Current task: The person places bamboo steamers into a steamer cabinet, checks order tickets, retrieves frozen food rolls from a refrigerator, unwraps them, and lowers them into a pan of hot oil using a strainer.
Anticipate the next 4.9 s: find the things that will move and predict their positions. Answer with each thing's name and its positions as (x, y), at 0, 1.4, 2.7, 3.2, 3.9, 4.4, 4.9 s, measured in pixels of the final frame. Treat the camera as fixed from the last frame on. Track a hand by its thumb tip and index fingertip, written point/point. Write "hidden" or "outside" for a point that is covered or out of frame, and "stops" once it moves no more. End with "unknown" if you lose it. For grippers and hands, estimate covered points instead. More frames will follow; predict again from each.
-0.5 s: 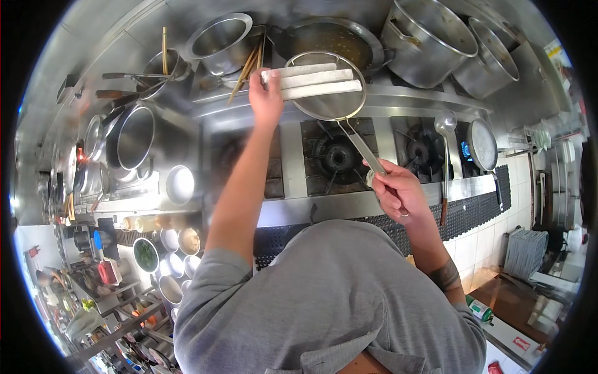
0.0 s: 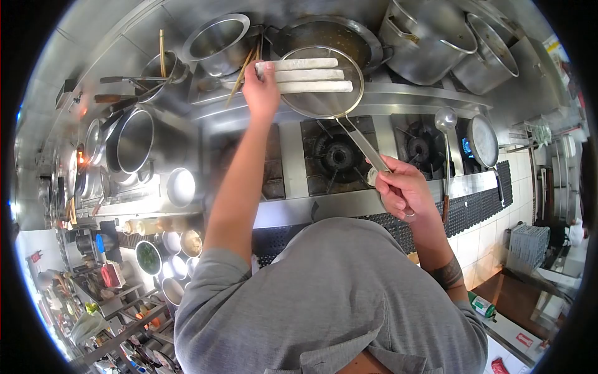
metal mesh strainer: (327, 98) (334, 58) stops
bunch of three white food rolls: (305, 76) (323, 47) stops
left hand: (271, 61)/(265, 63) (271, 223)/(270, 222) (298, 249)/(291, 243) (388, 252)/(388, 237) (402, 244)/(399, 241) (428, 231)/(424, 236) (425, 277)/(422, 276)
right hand: (384, 170)/(370, 158) (362, 79)/(360, 80) (387, 248)/(387, 249) (422, 294)/(419, 295) (443, 294)/(441, 292) (485, 244)/(482, 242) (489, 225)/(484, 222)

